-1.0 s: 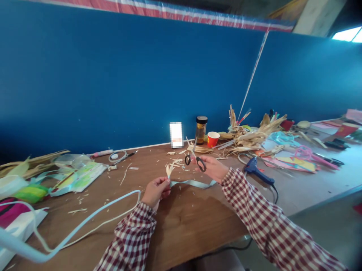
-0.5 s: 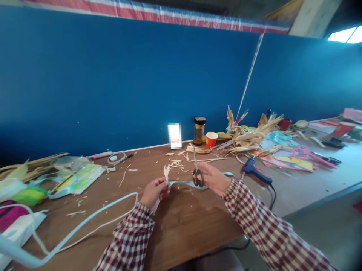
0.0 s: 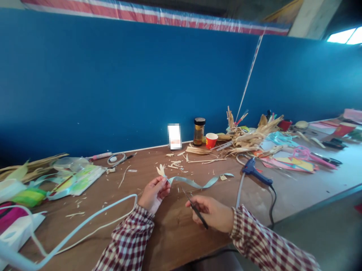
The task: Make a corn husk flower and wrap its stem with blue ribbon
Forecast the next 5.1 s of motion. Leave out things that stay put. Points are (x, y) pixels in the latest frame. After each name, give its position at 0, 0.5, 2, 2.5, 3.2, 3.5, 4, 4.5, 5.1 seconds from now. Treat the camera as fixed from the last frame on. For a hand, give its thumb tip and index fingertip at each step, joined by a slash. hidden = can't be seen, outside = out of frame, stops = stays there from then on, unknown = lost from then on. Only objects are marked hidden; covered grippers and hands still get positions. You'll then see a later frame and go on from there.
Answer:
black-handled scissors: (194, 209) (187, 206) (192, 205) (194, 206) (202, 207) (204, 206) (198, 227) (191, 181) (178, 187)
corn husk flower: (162, 172) (164, 174) (177, 175) (177, 184) (174, 177) (174, 173) (172, 184) (161, 150) (161, 165)
light blue ribbon strip: (198, 186) (199, 183) (202, 186) (202, 186) (199, 186) (197, 190) (199, 195) (197, 170) (194, 168)
left hand: (167, 179)/(165, 179) (171, 181)/(171, 180) (177, 184)/(177, 180) (180, 187)/(177, 179) (171, 181)/(172, 174) (166, 178)/(166, 175) (168, 191)/(168, 191) (170, 162)/(167, 159) (163, 170)/(163, 170)
right hand: (192, 216)/(187, 206) (188, 210)/(181, 213) (193, 208)/(186, 210) (196, 212)/(189, 213) (200, 215)/(196, 210) (203, 214)/(197, 208) (197, 241)/(191, 232) (186, 184)/(184, 180) (171, 188)/(173, 188)

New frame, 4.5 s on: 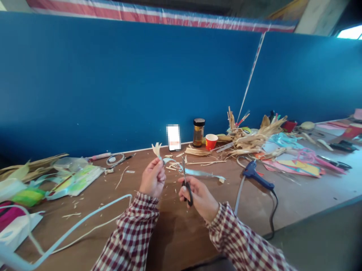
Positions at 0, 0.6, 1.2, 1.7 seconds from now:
black-handled scissors: (186, 184) (174, 189) stops
corn husk flower: (157, 151) (158, 167) (152, 163) (162, 168)
left hand: (166, 164)/(163, 161) (160, 172)/(160, 172) (156, 169)/(155, 168) (165, 174)/(163, 174)
right hand: (180, 188)/(180, 183) (167, 191)/(169, 190) (169, 193)/(169, 199) (169, 191)/(170, 196)

